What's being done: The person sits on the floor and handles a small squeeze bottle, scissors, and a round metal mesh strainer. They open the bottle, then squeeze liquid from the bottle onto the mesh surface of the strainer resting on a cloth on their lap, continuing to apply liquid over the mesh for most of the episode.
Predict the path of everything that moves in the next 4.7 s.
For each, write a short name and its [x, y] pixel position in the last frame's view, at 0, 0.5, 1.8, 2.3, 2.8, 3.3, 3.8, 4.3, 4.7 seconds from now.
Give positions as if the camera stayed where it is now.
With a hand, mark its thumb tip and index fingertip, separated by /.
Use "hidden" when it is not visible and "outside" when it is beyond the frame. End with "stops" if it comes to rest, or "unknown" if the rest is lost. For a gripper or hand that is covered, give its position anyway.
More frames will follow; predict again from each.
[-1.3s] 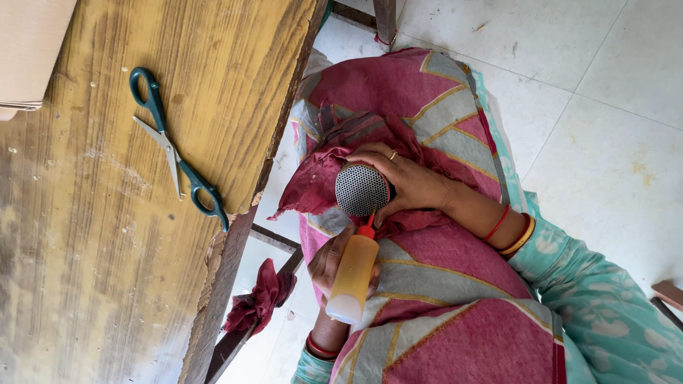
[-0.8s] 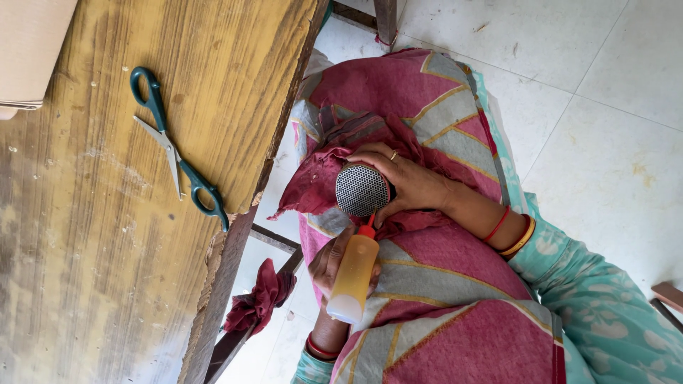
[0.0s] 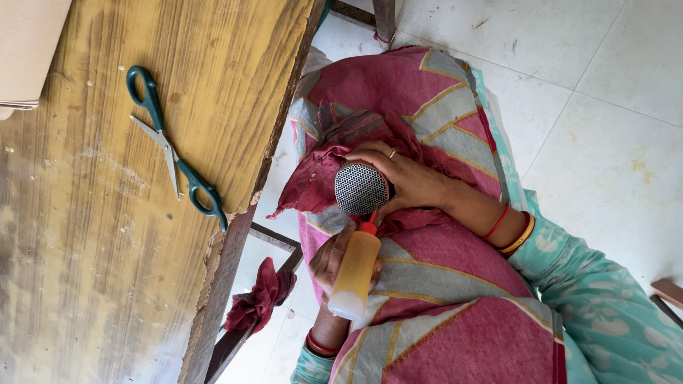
squeeze bottle of amber liquid with red nozzle: [355, 271] [353, 276] [351, 253] [349, 257] stops
left hand: [384, 255]/[352, 228] [380, 249]/[351, 221] [374, 234]/[353, 215] [375, 234]/[355, 215] [379, 238]/[358, 219] [378, 238]/[359, 219] [378, 239]/[358, 220] [376, 238]/[352, 215] [378, 243]/[350, 217]

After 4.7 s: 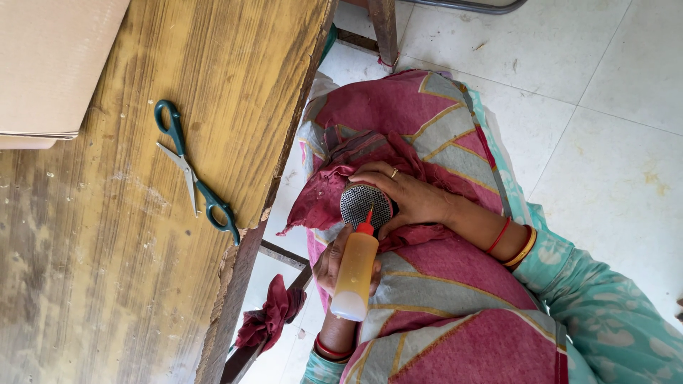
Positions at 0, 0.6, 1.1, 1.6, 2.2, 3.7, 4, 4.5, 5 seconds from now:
squeeze bottle of amber liquid with red nozzle: [355, 271] [358, 274] [359, 274] [358, 275] [358, 276] [360, 280] stops
left hand: [379, 256]/[352, 231] [381, 258]/[363, 239] [381, 258]/[358, 237] [383, 259]/[355, 235] [383, 260]/[359, 240] [386, 266]/[358, 243] stops

